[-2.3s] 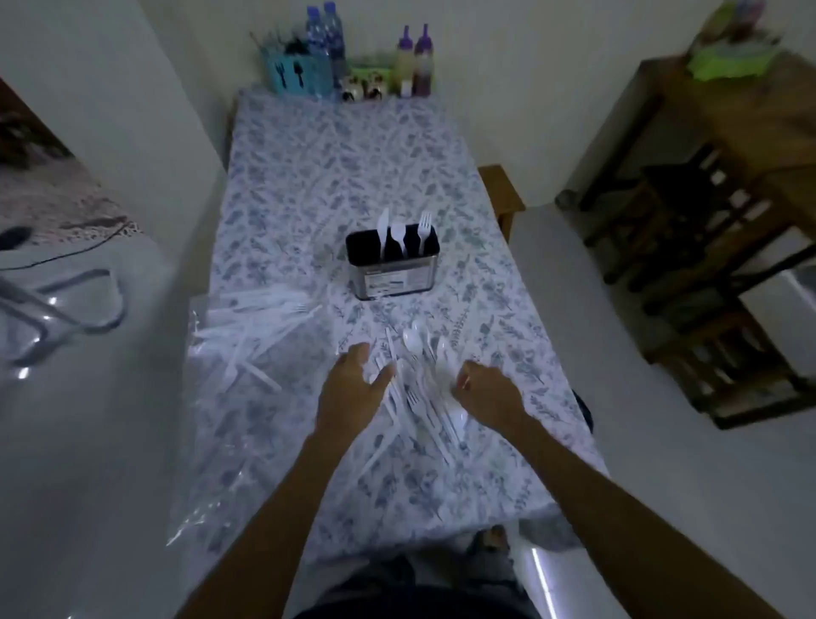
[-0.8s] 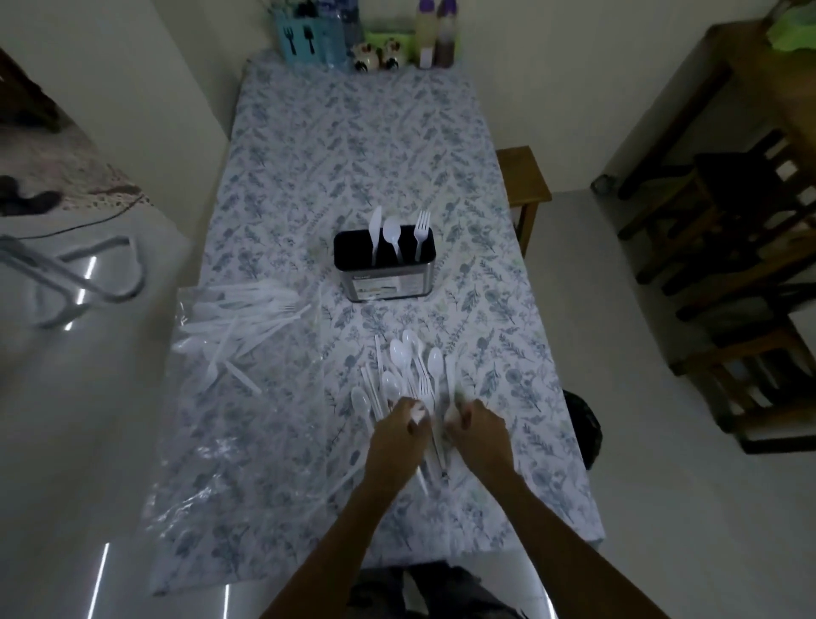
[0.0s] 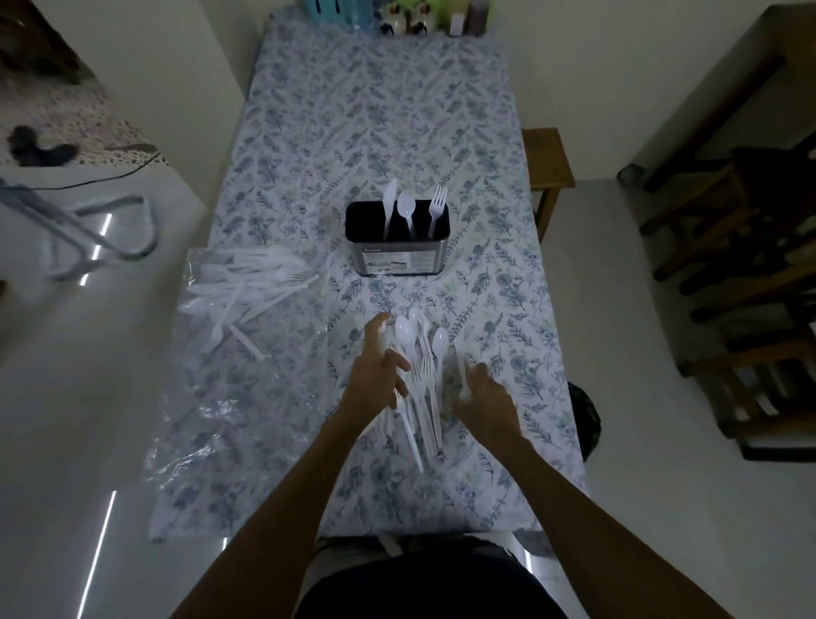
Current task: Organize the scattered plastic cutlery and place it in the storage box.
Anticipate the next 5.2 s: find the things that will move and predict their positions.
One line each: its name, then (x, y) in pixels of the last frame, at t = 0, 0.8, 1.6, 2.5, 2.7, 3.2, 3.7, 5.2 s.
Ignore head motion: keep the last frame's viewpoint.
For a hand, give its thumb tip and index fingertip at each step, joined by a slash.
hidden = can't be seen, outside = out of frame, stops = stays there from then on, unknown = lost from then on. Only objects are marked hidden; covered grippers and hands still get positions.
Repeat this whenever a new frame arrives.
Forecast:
bunch of white plastic spoons: (395, 380) (376, 392) (369, 387) (372, 373) (384, 371) (364, 376) (325, 393) (345, 387)
left hand: (391, 350)/(390, 319) (380, 355)/(386, 350) (364, 334)/(369, 339) (375, 318)/(372, 322) (374, 315)/(382, 314) (366, 319)/(361, 325) (328, 333)/(320, 340) (316, 315)/(347, 337)
right hand: (459, 400)/(474, 380) (441, 361)/(447, 361) (425, 333)/(428, 331) (415, 317)/(417, 333) (384, 338)/(386, 350) (407, 330)/(415, 330) (400, 329)/(408, 324) (340, 354)/(345, 357)

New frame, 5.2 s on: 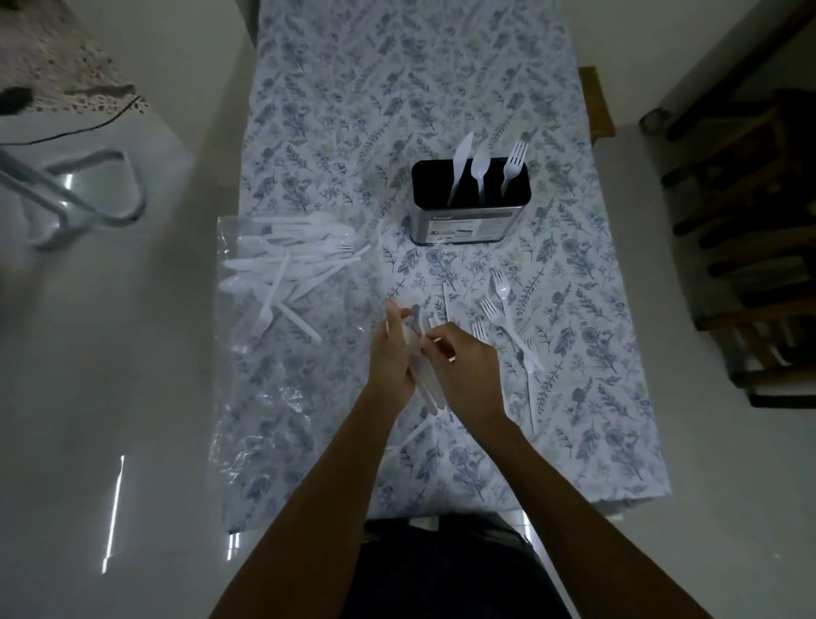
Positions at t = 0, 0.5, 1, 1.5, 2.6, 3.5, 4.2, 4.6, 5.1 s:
bunch of white plastic spoons: (423, 370) (397, 365) (425, 372) (431, 364) (400, 399) (450, 406) (517, 381) (526, 318) (514, 144)
left hand: (396, 296)/(418, 316) (364, 301)/(393, 328) (399, 316)/(420, 327) (408, 325)/(432, 335) (414, 346)/(406, 351) (463, 356)/(456, 357) (572, 391)/(568, 316) (552, 328)/(541, 329) (537, 172)/(500, 179)
right hand: (424, 338)/(428, 341) (385, 356)/(395, 345) (443, 335)/(438, 319) (432, 363)/(429, 363) (445, 419)/(453, 419) (476, 389)/(475, 398) (554, 359)/(541, 345) (552, 310)/(550, 298) (539, 116)/(523, 112)

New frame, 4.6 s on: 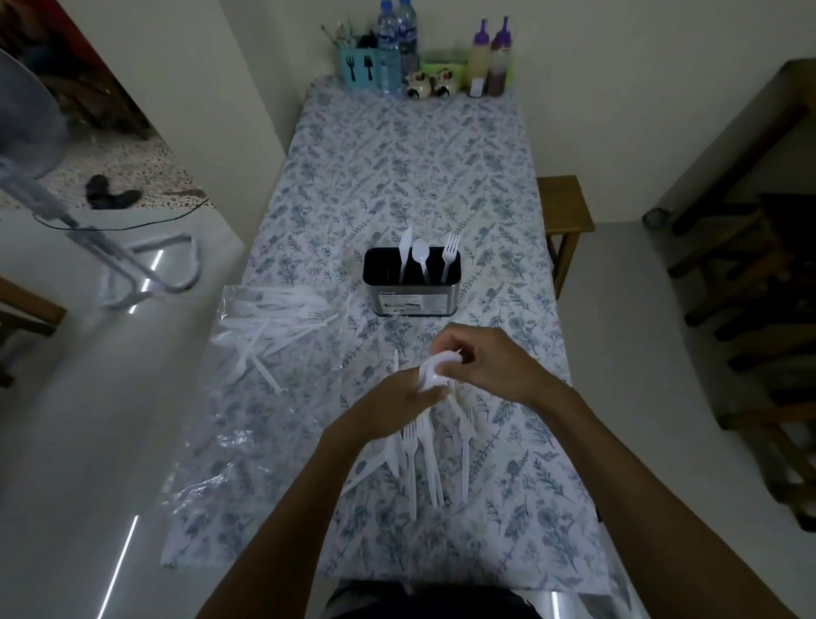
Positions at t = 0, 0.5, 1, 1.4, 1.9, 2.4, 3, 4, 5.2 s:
bunch of white plastic spoons: (431, 378) (421, 237) (426, 248) (420, 251) (422, 262) stops
bunch of white plastic forks: (437, 453) (437, 453) (437, 453) (437, 453) (437, 453) (446, 424) (429, 439) (403, 426) (394, 439)
left hand: (447, 387)/(446, 389) (433, 257)/(411, 263) (422, 269)/(410, 265) (429, 286)/(404, 274) (427, 410)/(418, 406) (452, 422)/(451, 423) (422, 409)/(425, 405) (374, 373)/(400, 386) (391, 388)/(394, 407)
right hand: (439, 368)/(437, 358) (422, 218)/(414, 215) (426, 234)/(418, 229) (403, 268)/(403, 224) (459, 429)/(478, 424) (461, 422)/(482, 406) (465, 441)/(484, 446) (408, 430)/(402, 432) (390, 450)/(389, 442)

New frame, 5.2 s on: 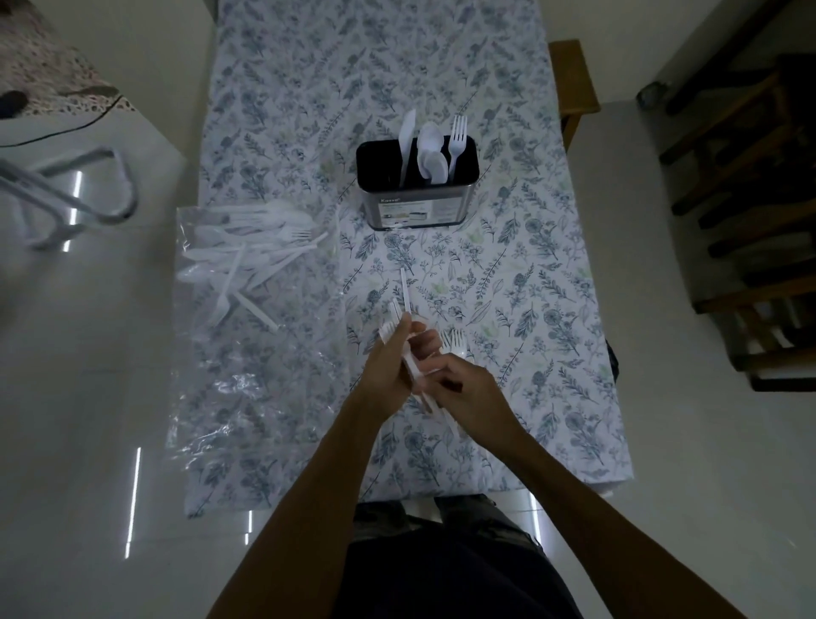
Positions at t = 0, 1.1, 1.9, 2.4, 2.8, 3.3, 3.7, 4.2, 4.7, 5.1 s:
bunch of white plastic forks: (411, 364) (385, 371) (409, 367) (378, 372) (413, 365) (443, 347) (459, 423) (499, 90) (465, 130) (462, 152)
left hand: (411, 314)/(417, 335) (394, 324)/(392, 333) (388, 313)/(418, 328) (384, 338)/(381, 342) (384, 307)/(425, 335) (420, 290)/(475, 334) (479, 350)/(497, 376) (492, 127)/(487, 112) (466, 154)/(446, 129) (461, 176)/(418, 120)
right hand: (421, 381)/(418, 372) (460, 373)/(467, 367) (424, 347)/(421, 337) (434, 386)/(448, 385) (424, 360)/(418, 351) (444, 351)/(439, 321) (468, 401)/(456, 382) (506, 70)/(510, 43) (462, 119)/(464, 111) (475, 171)/(501, 93)

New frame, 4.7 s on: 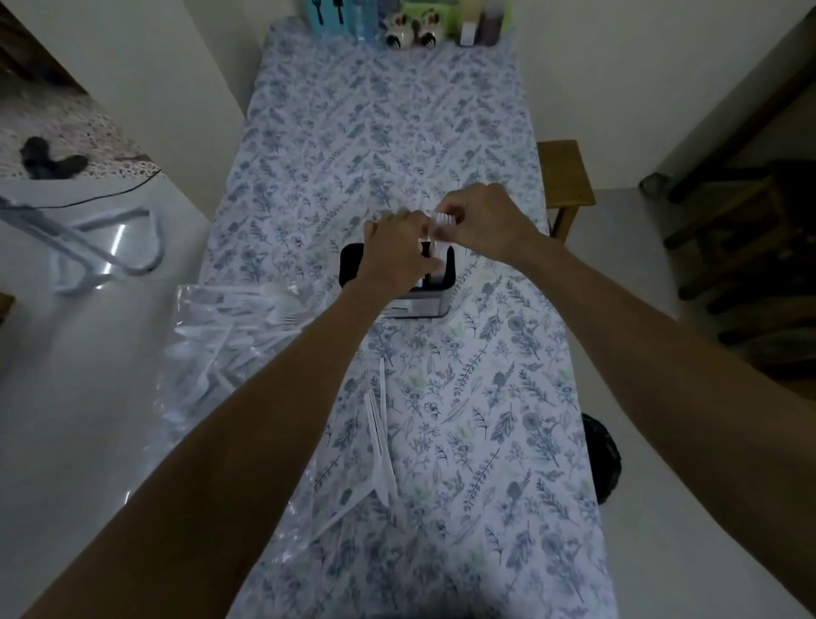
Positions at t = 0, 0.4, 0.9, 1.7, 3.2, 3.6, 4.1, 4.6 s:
bunch of white plastic forks: (440, 243) (435, 262) stops
bunch of white plastic knives: (380, 444) (380, 444) (378, 454) (376, 456) (348, 424) (372, 425) (346, 419) (307, 392)
left hand: (441, 263)/(423, 239) (428, 291)/(392, 236) (375, 492)/(359, 478) (385, 506)/(390, 476) (346, 413)/(325, 448) (379, 426)/(371, 438) (340, 424)/(340, 434) (294, 333)/(295, 364)
right hand: (435, 235)/(439, 227) (446, 283)/(474, 213) (381, 465)/(390, 462) (380, 510)/(398, 520) (370, 473)/(390, 469) (384, 443)/(393, 438) (391, 463)/(394, 454) (402, 401)/(373, 410)

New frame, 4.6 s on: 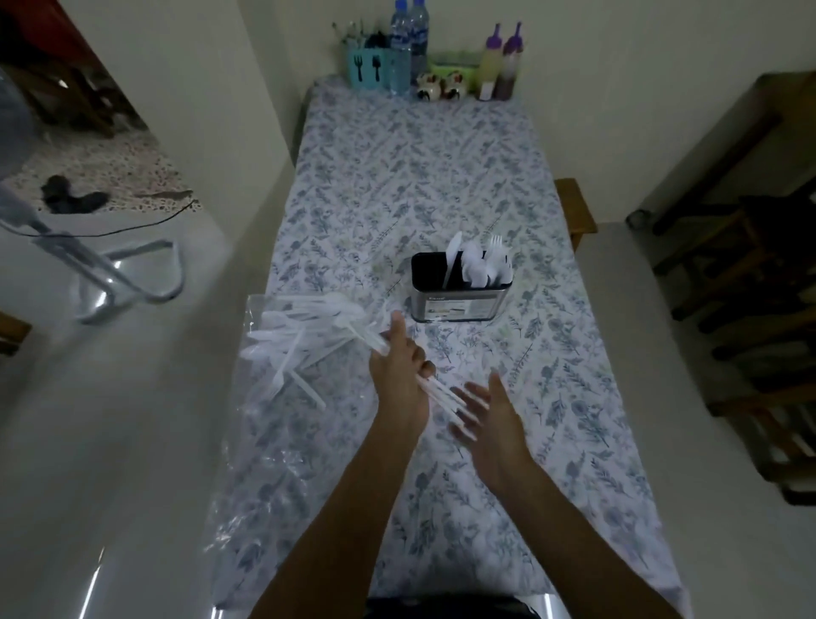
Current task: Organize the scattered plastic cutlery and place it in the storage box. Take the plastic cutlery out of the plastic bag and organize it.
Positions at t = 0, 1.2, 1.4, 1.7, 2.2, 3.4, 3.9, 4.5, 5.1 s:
bunch of white plastic knives: (408, 368) (448, 237) (452, 226) (456, 229) (450, 256) stops
clear plastic bag: (296, 415) (296, 415) (296, 415) (296, 415) (296, 415) (414, 424) (414, 430) (380, 430) (346, 431)
bundle of mixed white plastic cutlery: (300, 334) (300, 334) (300, 334) (300, 334) (300, 334) (344, 433) (354, 441) (327, 428) (392, 408)
left hand: (406, 312)/(407, 338) (451, 241)/(436, 245) (457, 229)/(441, 233) (460, 237)/(446, 235) (470, 267)/(422, 223) (423, 516)/(410, 476) (310, 435)/(295, 443) (271, 407)/(280, 402) (253, 370)/(267, 356)
right hand: (489, 374)/(460, 386) (444, 201)/(449, 207) (452, 190)/(464, 202) (453, 197)/(473, 210) (437, 221)/(467, 171) (473, 412)/(485, 391) (441, 432)/(442, 423) (409, 417)/(411, 414) (402, 426)/(402, 421)

